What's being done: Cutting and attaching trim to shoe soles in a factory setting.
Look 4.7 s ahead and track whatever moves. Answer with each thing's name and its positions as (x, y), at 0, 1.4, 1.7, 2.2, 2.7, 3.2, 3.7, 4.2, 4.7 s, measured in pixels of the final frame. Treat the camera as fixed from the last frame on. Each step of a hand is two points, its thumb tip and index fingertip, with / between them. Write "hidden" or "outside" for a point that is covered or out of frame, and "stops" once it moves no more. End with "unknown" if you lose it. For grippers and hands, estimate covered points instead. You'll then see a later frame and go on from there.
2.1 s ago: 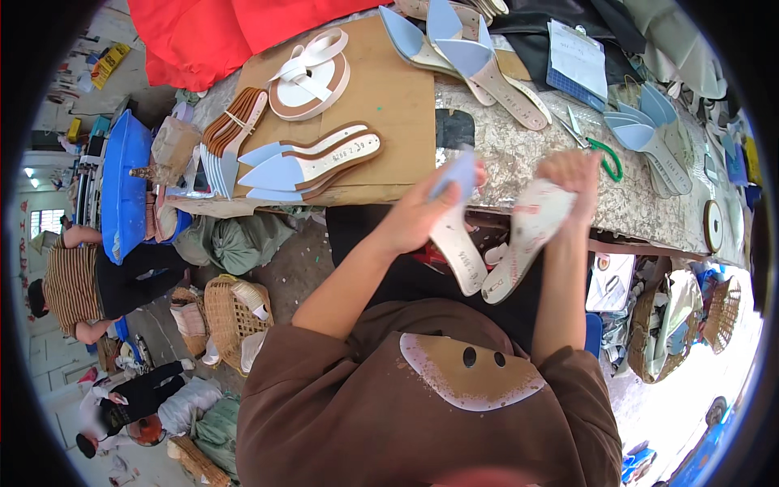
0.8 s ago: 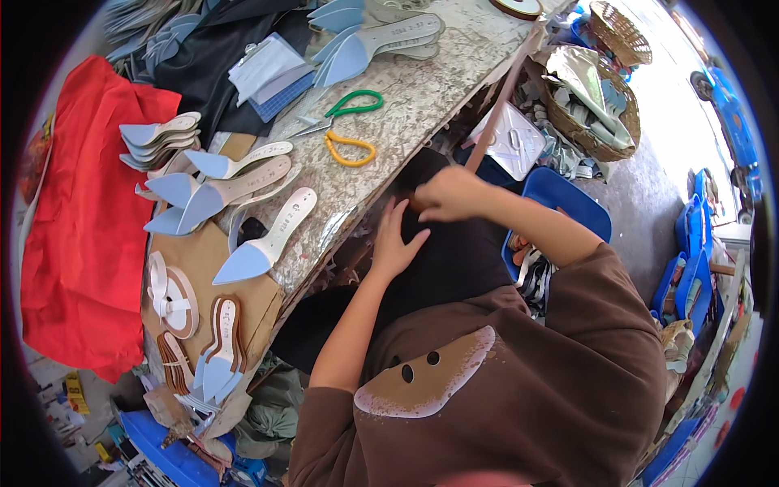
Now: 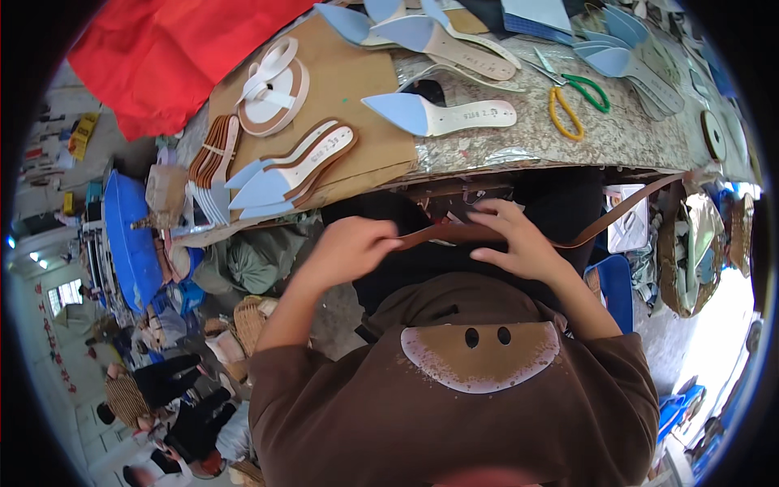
white insole with blue toe: (438, 117) (463, 122) (466, 121) (465, 126) (460, 118) (486, 123) (475, 128) (433, 187) (410, 195)
long brown trim strip: (536, 239) (505, 180) (507, 177) (507, 182) (501, 183) (533, 194) (549, 191) (517, 169) (560, 200)
left hand: (400, 244)/(391, 243) (424, 119)/(420, 92) (434, 113)/(433, 99) (432, 126)/(430, 124) (443, 102)/(443, 99) (468, 114)/(473, 110) (497, 129)/(493, 118) (486, 195)/(463, 181) (394, 164)/(409, 150)
right hand: (475, 254)/(474, 220) (446, 100)/(437, 96) (445, 103)/(438, 94) (459, 114)/(459, 109) (463, 105)/(468, 101) (505, 114)/(501, 108) (523, 125)/(531, 118) (533, 162)/(564, 176) (451, 166)/(455, 158)

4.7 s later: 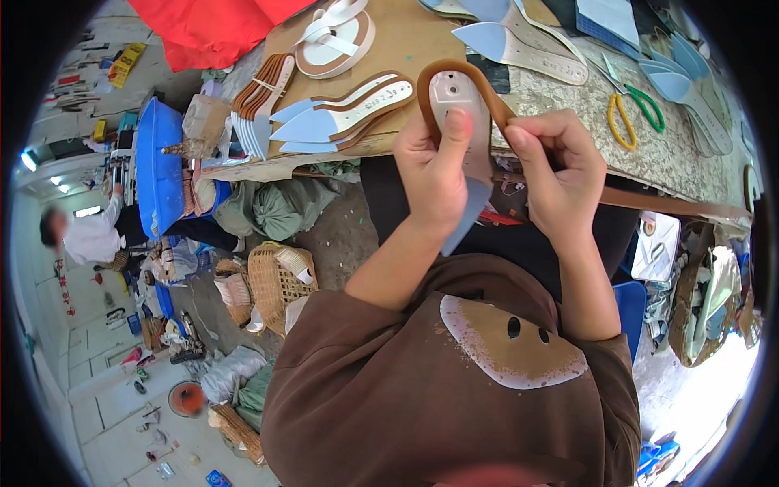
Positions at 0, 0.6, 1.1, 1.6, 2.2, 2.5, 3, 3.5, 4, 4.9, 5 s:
white insole with blue toe: (465, 152) (504, 162) (519, 163) (528, 191) (399, 217) (418, 154) (480, 169) (471, 185) (468, 130) (339, 117) (340, 113)
green and yellow scissors: (623, 95) (623, 95) (623, 95) (623, 95) (619, 98) (632, 105) (534, 231) (570, 213) (633, 113) stops
long brown trim strip: (609, 195) (604, 189) (626, 195) (625, 193) (565, 227) (562, 168) (587, 176) (638, 183) stops
left hand: (459, 112)/(474, 105) (499, 90)/(505, 100) (532, 163)/(536, 152) (562, 178)/(557, 150) (407, 212)/(416, 231) (415, 122)/(443, 142) (502, 150)/(494, 126) (496, 182)/(492, 147) (467, 113)/(474, 109) (410, 96)/(375, 88) (410, 95)/(374, 86)
right hand: (514, 129)/(519, 123) (517, 150)/(531, 148) (559, 165)/(550, 159) (548, 170)/(553, 169) (621, 112)/(636, 98) (643, 124)/(645, 110) (515, 260)/(529, 204) (560, 214)/(556, 202) (544, 177)/(536, 166) (549, 114)/(551, 108) (549, 103)/(552, 95)

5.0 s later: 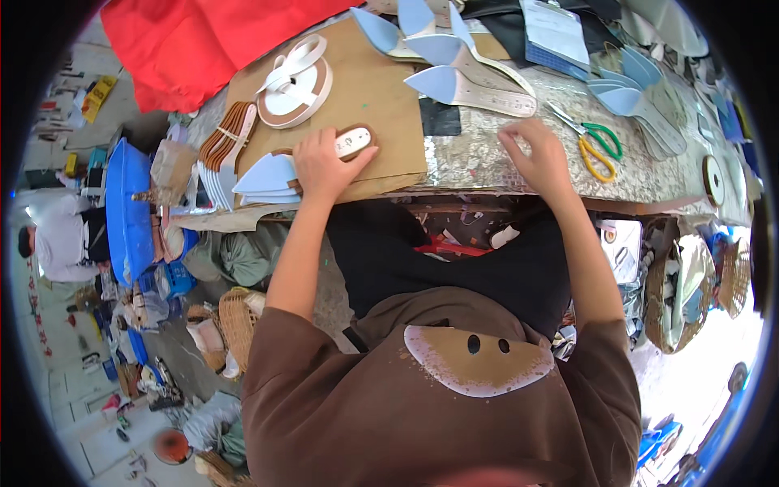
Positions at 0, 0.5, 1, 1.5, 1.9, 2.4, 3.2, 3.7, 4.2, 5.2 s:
white insole with blue toe: (304, 163) (297, 129) stops
white insole with blue toe: (467, 90) (467, 90) (441, 84) (480, 141) (475, 140) stops
long brown trim strip: (594, 202) (594, 202) (594, 202) (611, 222) (585, 267) (589, 280) (601, 233) (569, 247) (524, 257) (553, 214)
left hand: (370, 141)/(336, 134) (463, 212)/(455, 198) (538, 229)/(539, 206) (532, 229)/(532, 220) (423, 269)/(411, 269) (434, 268)/(419, 266) (430, 359)/(424, 344) (385, 329)/(371, 310) (440, 275)/(455, 266) (463, 113)/(462, 100)
right hand: (503, 140)/(506, 132) (497, 116)/(505, 93) (483, 122)/(489, 110) (525, 189)/(541, 181) (587, 259)/(600, 260) (582, 276)/(581, 270) (491, 227)/(495, 222) (458, 236)/(440, 285) (520, 270)/(524, 254) (448, 209)/(446, 219)

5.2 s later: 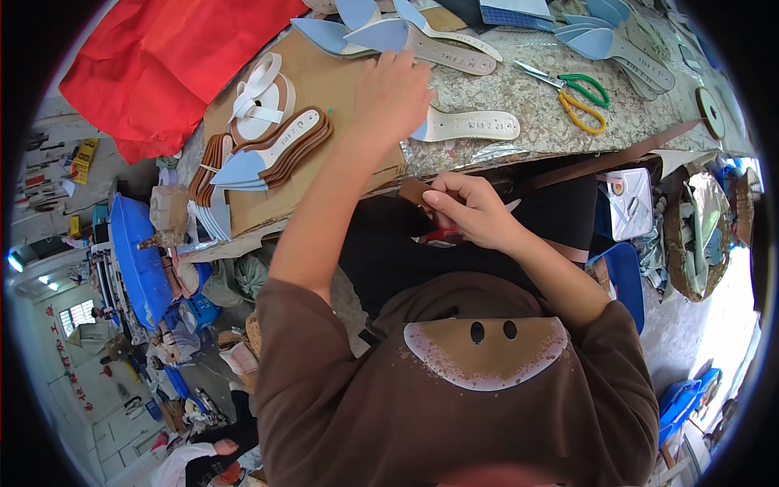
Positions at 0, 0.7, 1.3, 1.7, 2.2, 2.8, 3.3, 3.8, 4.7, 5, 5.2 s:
white insole with blue toe: (448, 125) (464, 122) (466, 125) (468, 127) (463, 122) (444, 122) (462, 123) (453, 154) (424, 202) (446, 207) (448, 214)
long brown trim strip: (536, 183) (529, 213) (534, 220) (539, 199) (552, 209) (557, 216) (570, 215) (582, 219) (567, 184) (576, 178) (576, 176)
left hand: (426, 96)/(422, 84) (426, 115)/(422, 90) (435, 114)/(432, 112) (435, 116)/(430, 116) (443, 105)/(439, 101) (450, 107)/(461, 104) (466, 125)/(474, 120) (513, 169)/(496, 154) (403, 172)/(417, 159) (442, 150)/(450, 146) (432, 148)/(445, 154)
right hand: (429, 198)/(431, 208) (444, 99)/(437, 94) (451, 97)/(449, 91) (458, 109)/(457, 106) (459, 101)/(461, 98) (479, 111)/(477, 106) (512, 122)/(518, 117) (535, 140)/(564, 148) (442, 174)/(450, 171) (450, 167)/(462, 163) (457, 185)/(473, 181)

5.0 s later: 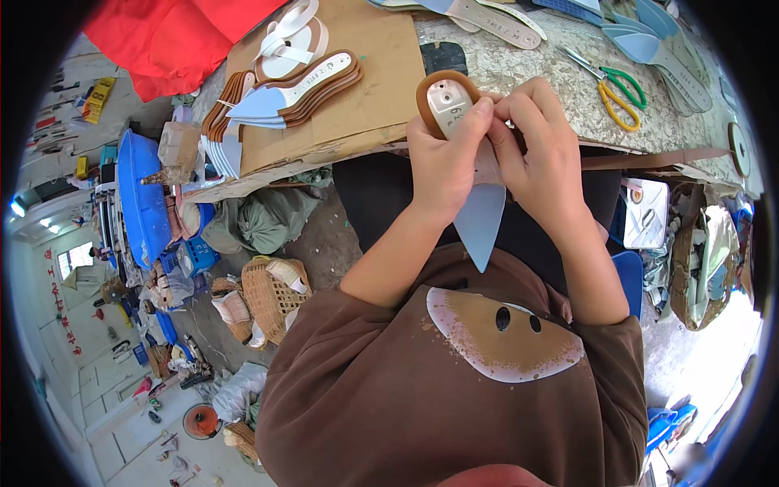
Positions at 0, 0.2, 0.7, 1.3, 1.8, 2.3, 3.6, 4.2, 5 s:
white insole with blue toe: (472, 164) (473, 173) (468, 156) (441, 203) (485, 177) (480, 125) (455, 144) (439, 184) (300, 113)
white insole with blue toe: (469, 12) (469, 12) (469, 12) (469, 12) (469, 12) (469, 12) (469, 12) (469, 12) (457, 40)
green and yellow scissors: (606, 82) (606, 82) (606, 82) (606, 82) (606, 82) (605, 80) (609, 109) (610, 84) (610, 84)
long brown trim strip: (609, 162) (609, 161) (616, 158) (611, 226) (579, 222) (593, 196) (578, 189) stops
left hand: (481, 100)/(488, 98) (469, 97)/(481, 107) (502, 146)/(500, 134) (517, 168)/(509, 148) (527, 212)/(519, 197) (512, 104)/(514, 132) (476, 126)/(490, 131) (401, 153)/(472, 156) (370, 100)/(348, 67)
right hand: (485, 119)/(498, 117) (488, 142)/(506, 140) (513, 162)/(521, 159) (515, 170)/(514, 165) (619, 213)/(627, 227) (626, 109)/(624, 82) (608, 122)/(616, 99) (471, 190)/(474, 193) (497, 49)/(503, 40)

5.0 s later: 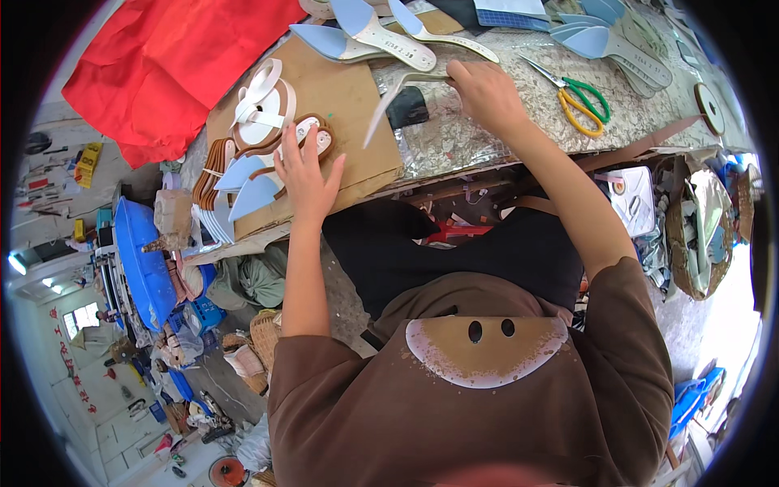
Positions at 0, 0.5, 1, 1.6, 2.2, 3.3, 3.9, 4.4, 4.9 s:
white insole with blue toe: (411, 83) (441, 112) (441, 112) (442, 119) (454, 124) (453, 131) (427, 131) (441, 128) (442, 133)
long brown trim strip: (538, 203) (538, 203) (522, 226) (489, 249) (500, 158) (492, 149) (501, 169) (497, 174) (528, 157)
left hand: (342, 157)/(316, 128) (375, 179)/(362, 153) (503, 234)/(494, 228) (445, 100)/(438, 93) (412, 121)/(407, 100) (418, 124)/(412, 124) (432, 113)/(435, 108) (441, 131)/(447, 128) (494, 138)/(476, 130)
right hand: (451, 83)/(455, 73) (506, 168)/(521, 164) (514, 236)/(519, 227) (451, 186)/(462, 198) (430, 91)/(423, 85) (438, 119)/(442, 115) (457, 116)/(455, 110) (487, 120)/(491, 115) (511, 122)/(522, 114)

